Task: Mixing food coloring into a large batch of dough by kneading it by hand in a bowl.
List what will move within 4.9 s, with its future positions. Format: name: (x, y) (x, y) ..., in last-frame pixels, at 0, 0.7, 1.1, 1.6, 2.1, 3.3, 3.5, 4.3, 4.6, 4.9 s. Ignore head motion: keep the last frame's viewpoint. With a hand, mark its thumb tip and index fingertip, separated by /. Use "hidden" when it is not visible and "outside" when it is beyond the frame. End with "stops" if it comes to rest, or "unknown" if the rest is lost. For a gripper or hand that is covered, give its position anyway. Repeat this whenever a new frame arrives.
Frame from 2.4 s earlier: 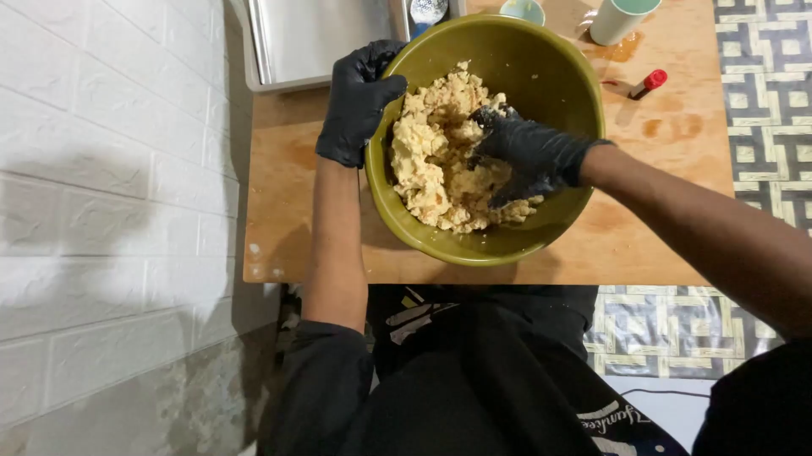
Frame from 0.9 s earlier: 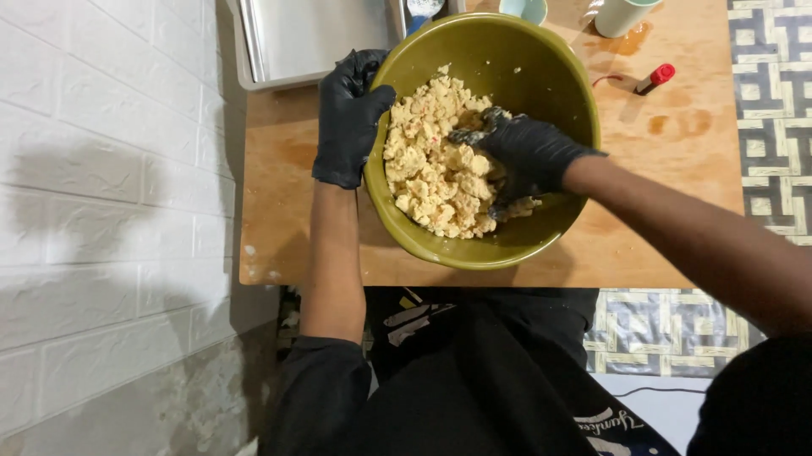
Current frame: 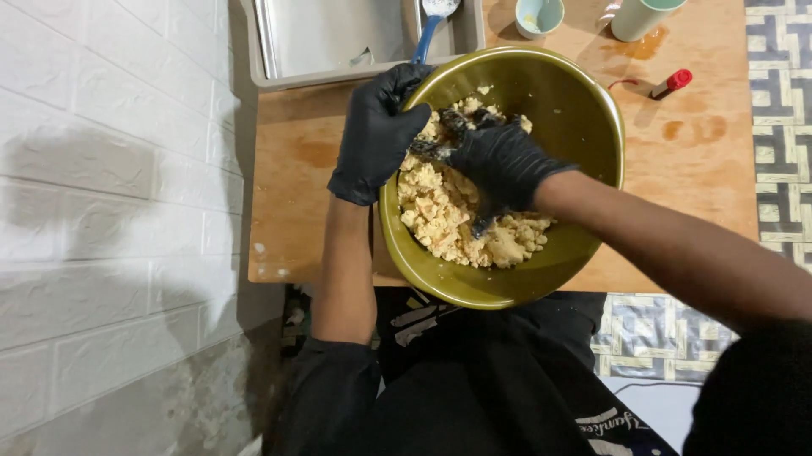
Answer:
olive green mixing bowl: (501, 177) (495, 187) (491, 164) (510, 167) (528, 168) (516, 140) (514, 137) (517, 139) (528, 140) (529, 141)
crumbly yellow dough: (467, 193) (491, 203) (481, 180) (482, 201) (502, 191) (502, 163) (496, 163) (492, 161) (512, 164) (507, 165)
left hand: (431, 108)/(434, 74) (424, 129)/(412, 108) (407, 138)/(390, 120) (420, 160)/(401, 145) (460, 267)/(435, 215) (502, 249)/(504, 234) (460, 228)/(455, 229) (507, 241)/(508, 243) (504, 248)/(495, 244) (480, 227)/(468, 229)
right hand: (452, 203)/(449, 164) (462, 194)/(468, 141) (523, 228)/(478, 168) (499, 185)/(456, 158) (560, 186)/(532, 145) (545, 123)/(534, 120) (547, 137)/(532, 123) (484, 182)/(477, 137) (538, 140)/(543, 113) (518, 154)/(527, 113)

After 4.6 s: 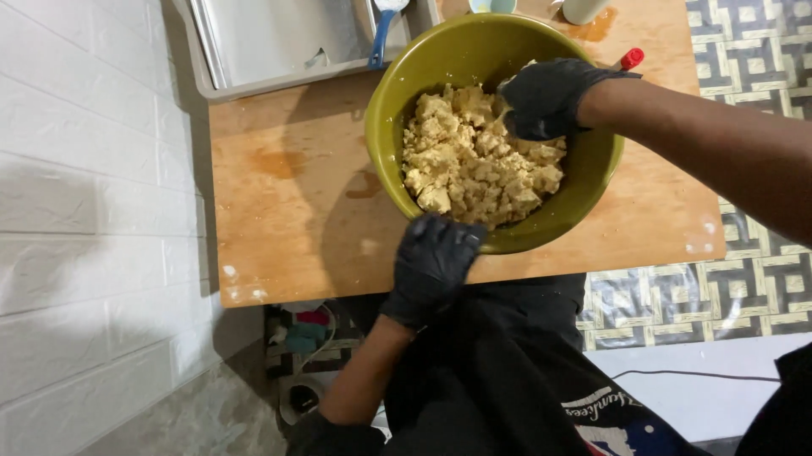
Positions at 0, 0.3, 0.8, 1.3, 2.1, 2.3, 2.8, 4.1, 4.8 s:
crumbly yellow dough: (480, 157) (475, 159) (465, 163) (472, 159) (463, 161) (468, 160) (465, 166) (468, 158) (475, 167)
left hand: (482, 244)/(472, 241) (455, 225)/(443, 228) (461, 224)/(447, 227) (445, 218)/(449, 234) (454, 228)/(450, 226) (452, 221)/(452, 225) (454, 220)/(446, 228) (450, 226)/(437, 227) (451, 220)/(444, 222)
right hand: (502, 132)/(504, 103) (484, 147)/(489, 105) (464, 197)/(467, 165) (516, 170)/(485, 128) (489, 178)/(464, 129) (497, 165)/(485, 105) (491, 163)/(427, 129) (478, 221)/(421, 189) (474, 168)/(448, 118)

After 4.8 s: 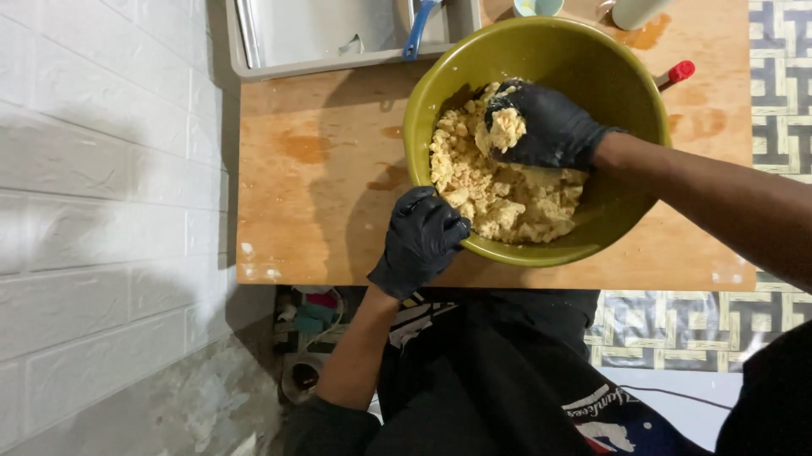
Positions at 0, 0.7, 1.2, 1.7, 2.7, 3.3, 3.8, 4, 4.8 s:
olive green mixing bowl: (537, 141) (528, 138) (535, 139) (543, 132) (535, 124) (529, 125) (531, 124) (548, 134) (561, 149)
crumbly yellow dough: (501, 171) (498, 161) (506, 162) (519, 159) (505, 151) (505, 158) (502, 161) (524, 163) (537, 176)
left hand: (470, 224)/(463, 225) (467, 220)/(458, 221) (475, 223)/(468, 228) (488, 233)/(492, 224) (512, 228)/(499, 228) (489, 218)/(471, 222) (495, 219)/(480, 227) (571, 252)/(556, 252) (498, 226)/(483, 202)
right hand: (501, 171)/(479, 118) (538, 230)/(479, 153) (528, 185)/(492, 137) (488, 134)/(497, 62) (504, 163)/(481, 101) (506, 180)/(448, 108) (485, 140)/(477, 124) (502, 173)/(480, 139) (489, 159)/(502, 84)

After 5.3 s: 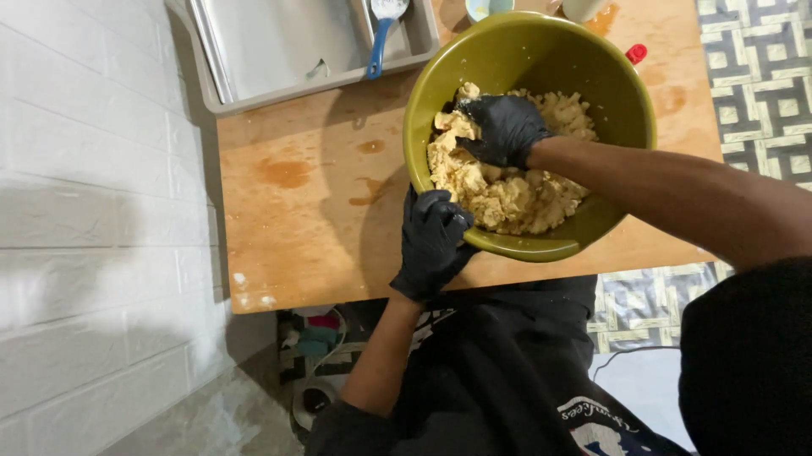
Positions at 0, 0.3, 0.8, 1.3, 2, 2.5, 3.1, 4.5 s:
olive green mixing bowl: (530, 136) (509, 153) (520, 164) stops
crumbly yellow dough: (507, 167) (497, 176) (529, 168) (540, 167) (556, 167) (533, 188) stops
small red-capped food coloring bottle: (634, 54) (634, 54) (634, 54) (612, 64) (585, 20) (534, 93) (543, 107) (557, 115)
left hand: (484, 224)/(470, 223) (523, 271)/(516, 262) (588, 125)/(586, 89) (609, 77)/(609, 57) (594, 28)/(607, 1) (526, 92)/(575, 67) (520, 97)/(583, 56) (556, 121)/(578, 75)
right hand: (458, 143)/(467, 116) (434, 173)/(429, 142) (495, 229)/(481, 195) (498, 216)/(494, 192) (543, 171)/(535, 135) (524, 134)/(554, 95) (532, 130)/(524, 111) (556, 139)/(536, 111)

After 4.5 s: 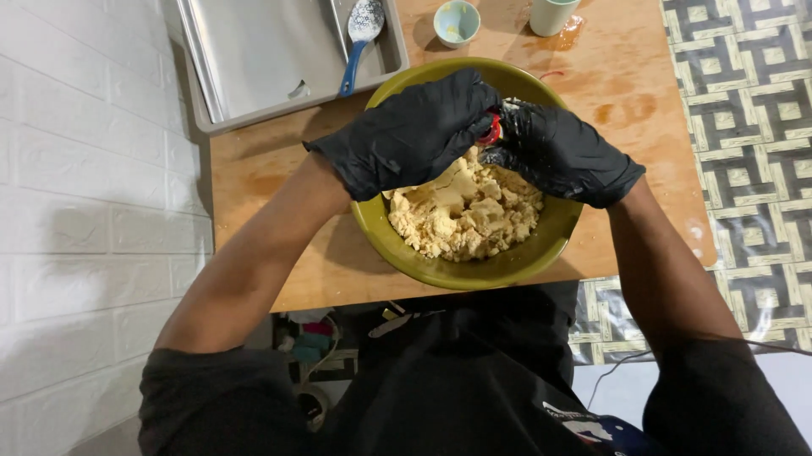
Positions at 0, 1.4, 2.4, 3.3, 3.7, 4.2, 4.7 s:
small red-capped food coloring bottle: (492, 129) (537, 121) (545, 123) (547, 122) (548, 107) (551, 135) (539, 110)
left hand: (483, 136)/(503, 92) (537, 124)/(527, 124) (537, 134)/(544, 119) (534, 128)/(540, 122) (544, 110)/(539, 103) (535, 127)/(534, 129) (544, 88)/(554, 86)
right hand: (488, 152)/(469, 127) (539, 127)/(526, 105) (552, 118)/(537, 99) (555, 110)/(546, 94) (555, 93)/(545, 78) (562, 120)/(545, 106) (554, 139)/(517, 112)

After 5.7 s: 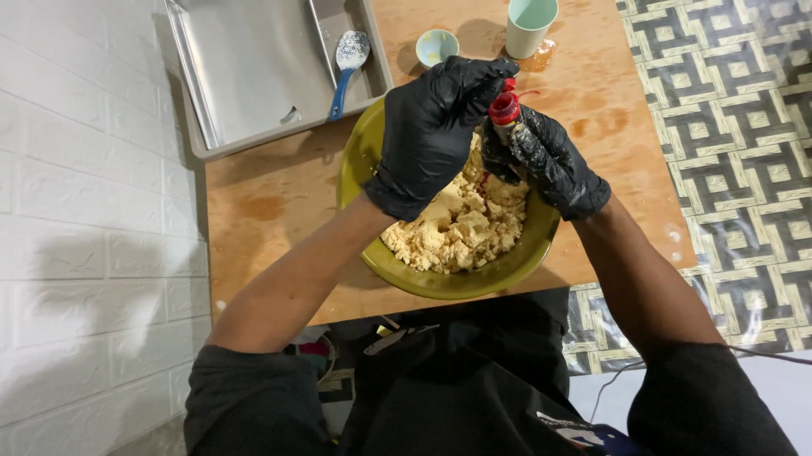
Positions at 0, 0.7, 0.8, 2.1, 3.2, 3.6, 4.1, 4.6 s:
crumbly yellow dough: (454, 212) (454, 212) (454, 212) (454, 212) (422, 206) stops
small red-capped food coloring bottle: (506, 118) (524, 105) (533, 92) (557, 103) stops
left hand: (493, 89)/(503, 67) (505, 103)/(521, 71) (506, 107)/(526, 63) (358, 194)/(329, 159) (354, 221)/(336, 204) (354, 224)/(339, 204) (352, 223)/(339, 204) (354, 228)/(339, 211)
right hand: (507, 129)/(497, 153) (521, 132)/(496, 115) (519, 127)/(497, 104) (547, 114)/(563, 68) (457, 219)/(442, 172) (486, 222)/(470, 171) (437, 231)/(429, 188) (468, 228)/(432, 145)

